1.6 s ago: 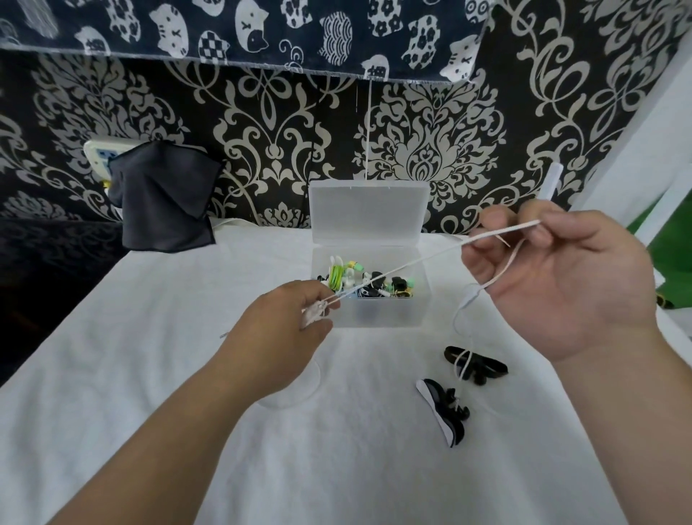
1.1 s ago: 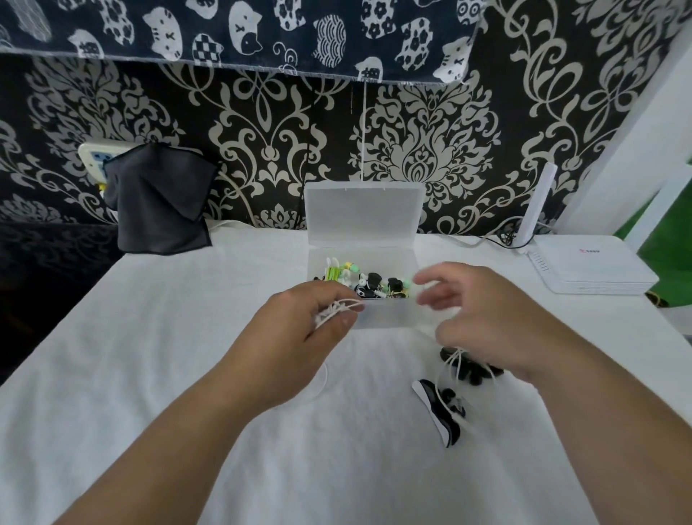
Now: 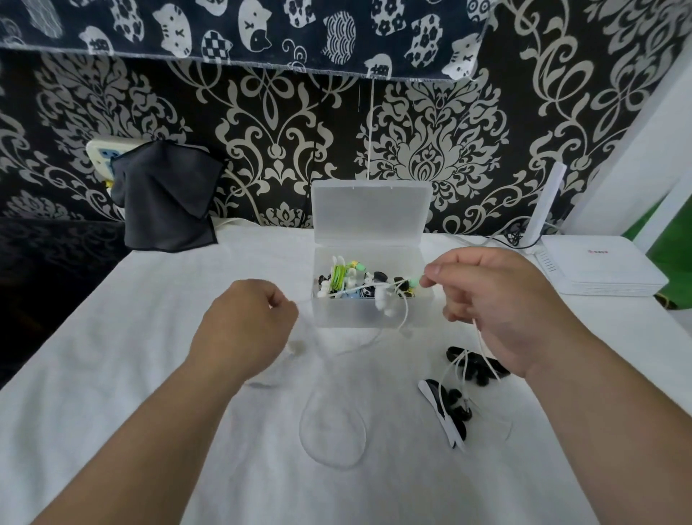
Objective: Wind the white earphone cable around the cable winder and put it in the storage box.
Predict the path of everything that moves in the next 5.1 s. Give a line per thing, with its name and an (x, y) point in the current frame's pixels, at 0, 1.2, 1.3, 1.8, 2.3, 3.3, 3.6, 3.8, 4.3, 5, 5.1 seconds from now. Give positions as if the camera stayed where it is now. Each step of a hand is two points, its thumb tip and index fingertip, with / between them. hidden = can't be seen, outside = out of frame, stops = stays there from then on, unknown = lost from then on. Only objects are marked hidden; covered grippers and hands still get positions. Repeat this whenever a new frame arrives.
black and white cable winder: (446, 411) (446, 411) (446, 411) (446, 411) (463, 415) (419, 300) (424, 321) (416, 315) (400, 302) (430, 323) (431, 327)
white earphones with cable: (427, 285) (451, 307) (452, 310) (477, 310) (488, 327) (435, 357) (437, 355) (435, 350) (414, 360) (425, 356) (427, 351)
white earphones with cable: (327, 406) (340, 418) (340, 418) (297, 369) stops
left hand: (285, 301)/(287, 320) (388, 329)/(392, 331) (393, 332)/(388, 336) (334, 314)/(299, 314) (453, 397)/(448, 380) (414, 315)/(416, 280) (421, 311)/(413, 306) (407, 310)/(400, 310) (390, 308)/(388, 296) (416, 318)/(419, 308) (417, 319)/(421, 309)
right hand: (425, 272)/(421, 287) (452, 301)/(451, 319) (455, 309)/(452, 323) (483, 293)/(481, 308) (495, 295)/(495, 313) (436, 312)/(437, 335) (439, 300)/(436, 326) (440, 302)/(435, 323) (417, 346)/(416, 359) (434, 303)/(442, 328) (437, 298)/(441, 322)

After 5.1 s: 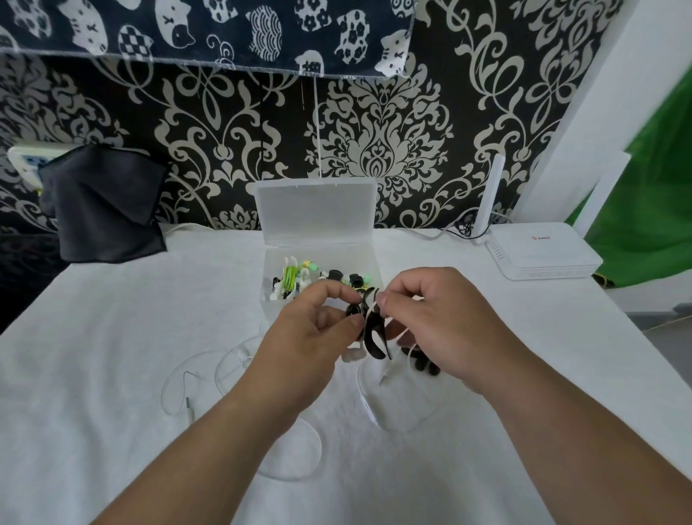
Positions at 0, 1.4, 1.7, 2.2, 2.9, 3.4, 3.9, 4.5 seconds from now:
black and white cable winder: (371, 323) (375, 339) (378, 336) (319, 283) (364, 322) (318, 288) (361, 337) (347, 297)
white earphones with cable: (370, 346) (389, 317) (389, 317) (345, 331) (378, 312) (335, 319) (374, 327) (357, 304)
left hand: (360, 316)/(363, 305) (365, 342)/(372, 328) (368, 339)/(375, 325) (313, 290)/(308, 276) (358, 334)/(360, 313) (312, 298)/(308, 280) (357, 339)/(362, 325) (342, 312)/(340, 286)
right hand: (378, 293)/(382, 317) (395, 273)/(400, 301) (395, 273)/(399, 302) (347, 321)/(346, 361) (395, 269)/(391, 294) (342, 339)/(338, 375) (382, 284)/(388, 307) (362, 305)/(368, 345)

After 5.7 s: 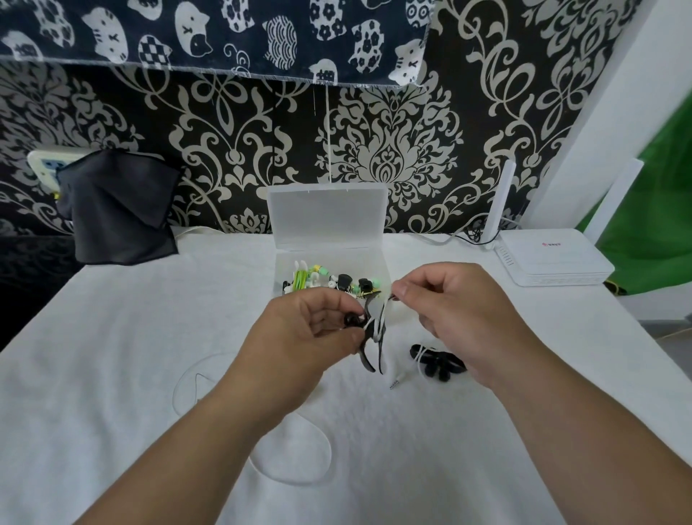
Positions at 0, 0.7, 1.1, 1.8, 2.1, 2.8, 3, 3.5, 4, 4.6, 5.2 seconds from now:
black and white cable winder: (371, 330) (345, 297) (338, 309) (377, 324) (352, 299) (356, 326) (374, 343) (373, 330) (337, 289) (359, 331) (370, 340)
white earphones with cable: (379, 324) (351, 301) (349, 318) (382, 323) (355, 298) (367, 319) (382, 337) (380, 326) (341, 288) (364, 327) (377, 336)
left hand: (358, 339)/(365, 319) (335, 307)/(334, 288) (335, 316)/(340, 297) (361, 331)/(370, 307) (339, 309)/(341, 284) (348, 329)/(355, 310) (364, 346)/(374, 328) (364, 338)/(366, 313) (329, 302)/(325, 278) (349, 336)/(357, 316) (353, 345)/(364, 326)
right hand: (395, 282)/(394, 299) (357, 340)/(347, 368) (355, 327)/(368, 358) (386, 301)/(386, 340) (354, 332)/(345, 366) (389, 284)/(388, 309) (394, 279)/(400, 298) (390, 283)/(391, 317) (353, 329)/(357, 368) (380, 292)/(382, 319) (381, 284)/(394, 318)

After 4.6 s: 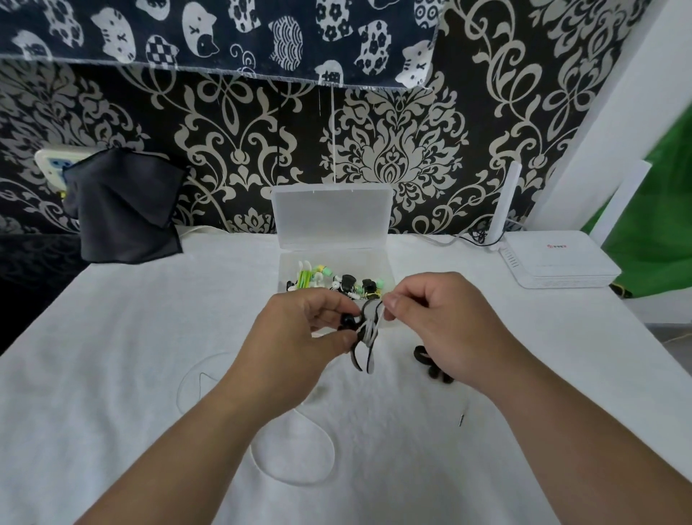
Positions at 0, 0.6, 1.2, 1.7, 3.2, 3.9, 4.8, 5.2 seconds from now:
black and white cable winder: (363, 332) (375, 341) (359, 309) (341, 314) (339, 306) (344, 319) (378, 334) (361, 308)
white earphones with cable: (369, 328) (381, 337) (362, 306) (348, 318) (348, 308) (357, 323) (385, 332) (365, 306)
left hand: (354, 337)/(361, 316) (357, 346)/(368, 327) (345, 315)/(349, 291) (339, 322)/(341, 301) (336, 310)/(340, 292) (335, 323)/(349, 303) (363, 347)/(371, 320) (351, 319)/(349, 292)
right hand: (384, 293)/(386, 321) (385, 285)/(399, 319) (364, 313)/(371, 353) (348, 337)/(354, 364) (359, 333)/(362, 357) (394, 314)/(387, 334) (401, 273)/(401, 310) (365, 313)/(374, 353)

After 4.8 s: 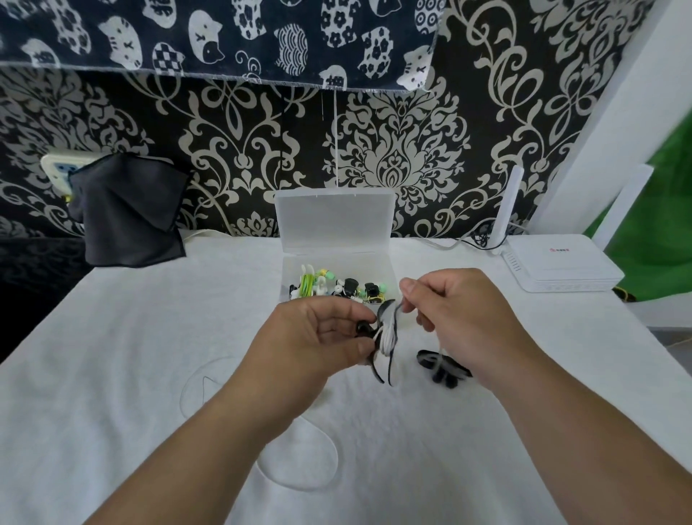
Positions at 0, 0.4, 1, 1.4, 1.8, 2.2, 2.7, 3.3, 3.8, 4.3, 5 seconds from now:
black and white cable winder: (382, 339) (365, 312) (333, 305) (354, 327) (377, 339) (355, 301) (340, 300) (355, 319) (374, 342) (378, 325) (338, 302)
white earphones with cable: (388, 337) (368, 310) (339, 308) (363, 325) (385, 337) (357, 299) (345, 300) (361, 319) (380, 338) (383, 324) (342, 302)
left hand: (367, 352)/(375, 324) (355, 323)/(353, 296) (327, 312)/(327, 291) (350, 332)/(355, 313) (364, 352)/(369, 324) (344, 314)/(342, 288) (332, 313)/(332, 288) (351, 325)/(355, 302) (363, 350)/(373, 326) (369, 337)/(369, 308) (329, 313)/(330, 285)
right hand: (404, 278)/(404, 314) (368, 317)/(377, 358) (367, 333)/(371, 361) (390, 288)/(390, 316) (403, 271)/(403, 301) (361, 325)/(363, 367) (351, 343)/(352, 375) (369, 320)/(368, 349) (384, 286)/(397, 302) (382, 296)/(388, 329) (353, 344)/(354, 374)

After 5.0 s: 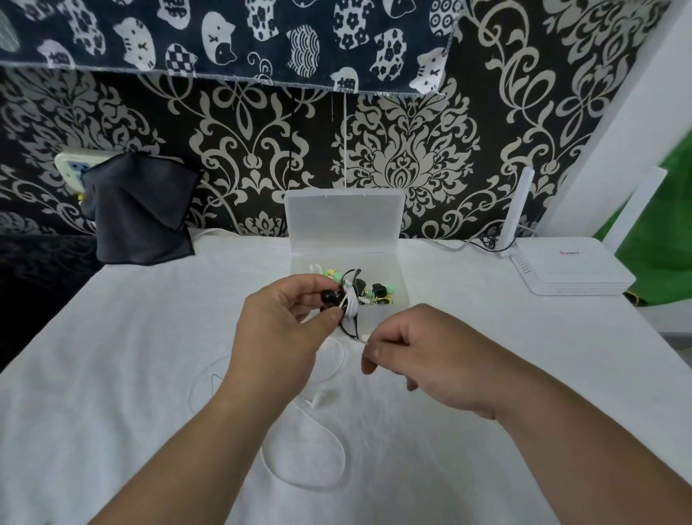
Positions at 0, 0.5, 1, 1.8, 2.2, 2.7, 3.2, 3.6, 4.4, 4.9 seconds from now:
black and white cable winder: (347, 302) (360, 327) (381, 337) (359, 335) (358, 305) (370, 307) (372, 318) (358, 343) (348, 305) (350, 314)
white earphones with cable: (351, 302) (368, 324) (386, 338) (376, 330) (376, 315) (378, 324) (378, 334) (370, 361) (351, 305) (353, 312)
left hand: (338, 313)/(340, 285) (360, 330)/(369, 306) (372, 346)/(381, 319) (339, 325)/(358, 292) (373, 320)/(370, 291) (366, 326)/(372, 300) (365, 331)/(378, 309) (376, 345)/(370, 320) (346, 305)/(341, 309) (345, 329)/(335, 312)
right hand: (362, 345)/(363, 374) (367, 332)/(362, 357) (401, 285)/(403, 303) (377, 305)/(380, 319) (372, 299)/(375, 308) (400, 268)/(420, 319) (393, 269)/(413, 318) (359, 293)/(385, 331) (353, 320)/(366, 304) (345, 333)/(350, 297)

